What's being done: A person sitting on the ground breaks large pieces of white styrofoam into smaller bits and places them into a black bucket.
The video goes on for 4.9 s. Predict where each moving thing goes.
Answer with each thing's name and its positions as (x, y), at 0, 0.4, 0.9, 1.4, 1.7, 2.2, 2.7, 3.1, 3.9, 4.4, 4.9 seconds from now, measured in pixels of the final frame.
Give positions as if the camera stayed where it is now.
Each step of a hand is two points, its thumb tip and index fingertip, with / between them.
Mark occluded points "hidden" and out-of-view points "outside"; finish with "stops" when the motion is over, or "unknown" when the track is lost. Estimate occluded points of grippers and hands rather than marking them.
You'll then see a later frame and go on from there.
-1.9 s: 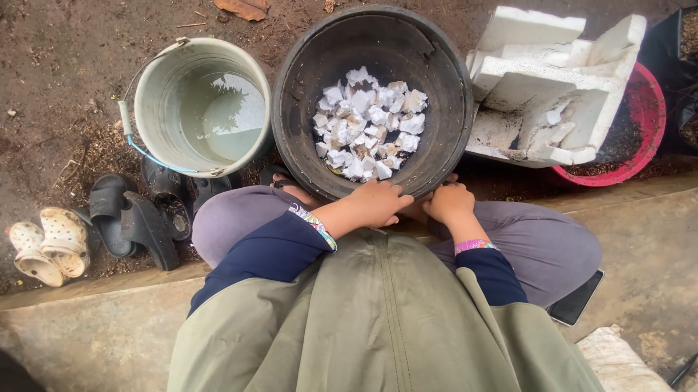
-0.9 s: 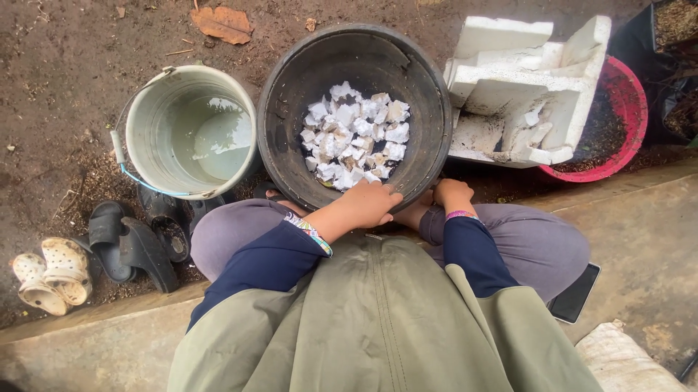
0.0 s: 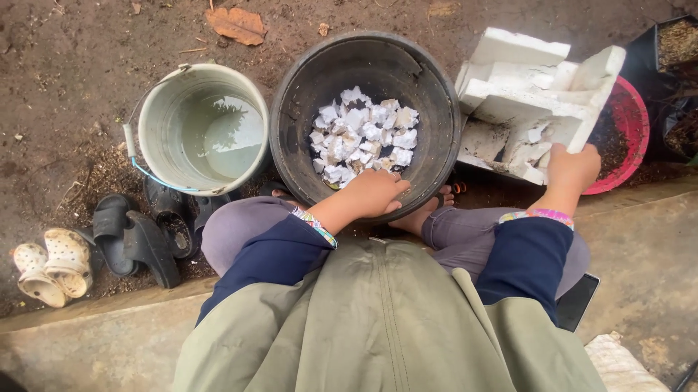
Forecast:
large molded white styrofoam block: (534, 107) (605, 81) (433, 96) (384, 88) (386, 92) (379, 98) (384, 86) (347, 70) (379, 83) (368, 90) (391, 91)
small white styrofoam chunk: hidden hidden hidden hidden hidden hidden hidden (454, 160) hidden hidden (385, 178)
left hand: (395, 206)/(400, 187) (383, 179)/(390, 156) (373, 168)/(374, 121) (386, 165)/(382, 135) (401, 178)/(404, 151) (397, 178)/(402, 147) (392, 175)/(401, 149) (343, 143)/(330, 107) (372, 167)/(370, 133) (375, 171)/(376, 142) (378, 172)/(378, 140)
right hand: (562, 146)/(585, 147) (636, 160)/(658, 150) (505, 144)/(519, 125) (476, 122)/(506, 109) (467, 118)/(484, 118) (458, 135)/(476, 127) (458, 139)/(473, 130) (460, 166)/(467, 146) (422, 130)/(444, 100) (424, 134)/(430, 120) (431, 130)/(437, 128)

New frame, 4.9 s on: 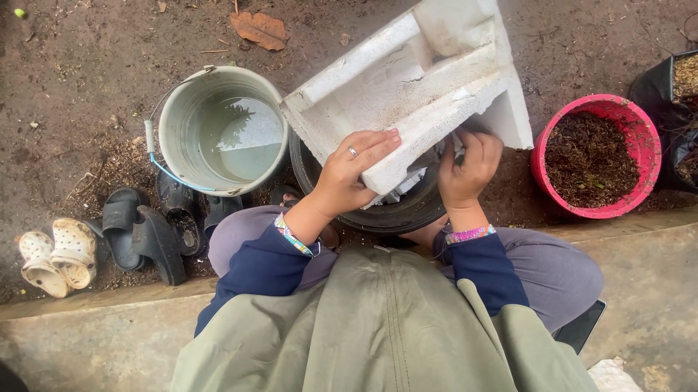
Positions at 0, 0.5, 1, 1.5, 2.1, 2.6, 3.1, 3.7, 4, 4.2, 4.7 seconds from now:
large molded white styrofoam block: (412, 93) (370, 66) (418, 109) (400, 107) (384, 121) (385, 119) (379, 120) (402, 91) (389, 87) (383, 97) (376, 129)
tapered white styrofoam chunk: hidden hidden hidden hidden hidden hidden (454, 183) (514, 191) (397, 184) (397, 184) hidden
left hand: (395, 171)/(399, 138) (366, 139)/(359, 106) (390, 186)/(411, 165) (405, 174)/(405, 132) (396, 183)/(393, 148) (398, 189)/(400, 157) (388, 186)/(390, 157) (385, 169)/(394, 130) (380, 159)/(385, 122) (385, 169)/(389, 133) (391, 180)/(401, 151)
right hand: (449, 133)/(455, 132) (418, 175)/(427, 160) (492, 140)/(510, 124) (460, 146)/(474, 130) (437, 167)/(454, 141) (441, 170)/(453, 137) (447, 197)/(446, 176) (538, 182)/(539, 163) (443, 173)/(459, 156) (470, 173)/(509, 142) (411, 167)/(413, 149)

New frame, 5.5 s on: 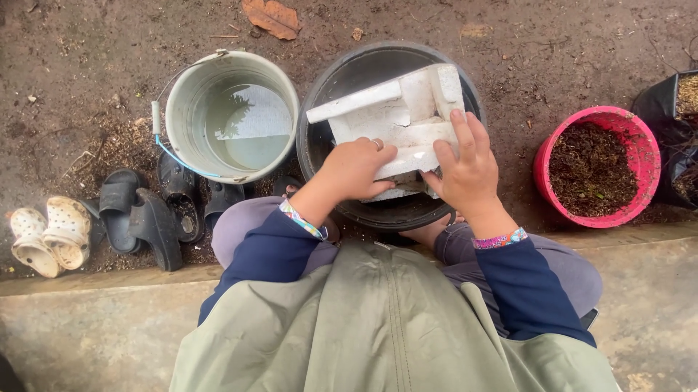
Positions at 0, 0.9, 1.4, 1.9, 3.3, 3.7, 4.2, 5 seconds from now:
large molded white styrofoam block: (398, 125) (394, 129) (394, 125) (392, 127) (405, 135) (387, 126) (373, 108) (411, 91)
triangular white styrofoam chunk: hidden hidden hidden hidden hidden (478, 194) (471, 169) hidden
left hand: (389, 182)/(387, 155) (382, 122)/(379, 93) (385, 125)/(396, 98) (406, 150)/(425, 135) (421, 179)/(429, 177) (393, 165)/(410, 159) (377, 139)/(401, 126) (366, 133)/(399, 110)
right hand: (419, 160)/(442, 145) (424, 166)/(435, 145) (419, 150)/(464, 106) (447, 161)/(473, 133) (458, 166)/(481, 165) (469, 190)/(487, 179) (473, 152)/(489, 142) (465, 167)/(474, 157)

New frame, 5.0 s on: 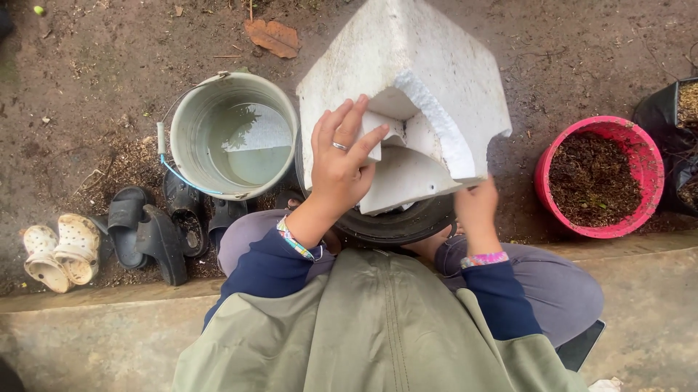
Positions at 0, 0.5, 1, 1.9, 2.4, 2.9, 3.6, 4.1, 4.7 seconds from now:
large molded white styrofoam block: (401, 107) (380, 138) (377, 139) (384, 143) (395, 153) (388, 146) (588, 101) (509, 120) (502, 111)
long white styrofoam slab: hidden hidden hidden hidden (356, 171) (291, 148) (344, 121) (364, 136) (388, 135)
left hand: (360, 147)/(390, 125) (390, 164)/(414, 147) (394, 166)/(400, 134) (391, 174)/(387, 132) (392, 160)/(387, 138) (265, 132)/(284, 92) (299, 104)/(317, 98) (333, 108)/(332, 109) (358, 118)/(352, 116)
right hand: (461, 177)/(470, 167) (431, 174)/(462, 133) (427, 163)/(451, 112) (423, 152)/(445, 120) (429, 160)/(444, 123) (435, 157)/(452, 123) (580, 160)/(580, 154) (531, 153)/(533, 162) (445, 143)/(448, 128)

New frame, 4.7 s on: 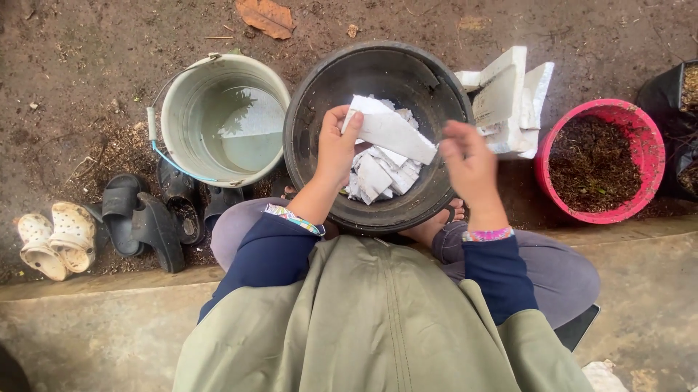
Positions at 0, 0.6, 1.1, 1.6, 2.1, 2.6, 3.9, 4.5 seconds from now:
long white styrofoam slab: (389, 130) (391, 153) (390, 162) (382, 170) (383, 164) (389, 157) (380, 167) (387, 160)
left hand: (358, 112)/(352, 109) (391, 173)/(386, 150) (392, 174)/(381, 160) (386, 177)/(377, 168) (383, 169)/(370, 167) (386, 173)/(384, 154) (377, 183)/(374, 166) (394, 176)/(373, 150)
right hand: (449, 140)/(453, 123) (401, 169)/(404, 148) (402, 176)/(407, 161) (392, 182)/(403, 175) (397, 170)/(410, 171) (399, 159)/(402, 142) (384, 175)/(393, 171) (409, 155)/(404, 153)

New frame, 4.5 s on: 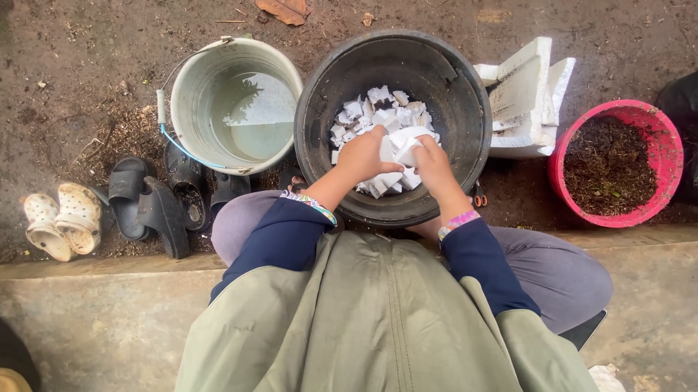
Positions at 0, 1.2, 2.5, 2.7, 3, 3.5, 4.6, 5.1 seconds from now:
long white styrofoam slab: (393, 152) (385, 188) (396, 224) (381, 193) (368, 143) (371, 152) (399, 152) (402, 156)
left hand: (400, 169)/(379, 142) (404, 191)/(402, 179) (416, 228)/(409, 208) (412, 180)/(401, 172) (378, 118)/(385, 133) (350, 108)/(370, 124) (397, 166)/(394, 139) (396, 171)/(395, 146)
right hand: (415, 148)/(411, 146) (404, 169)/(411, 170) (418, 196)/(411, 206) (433, 157)/(422, 172) (411, 125)/(415, 124) (359, 177)/(375, 147) (403, 162)/(413, 133) (407, 163)/(412, 141)

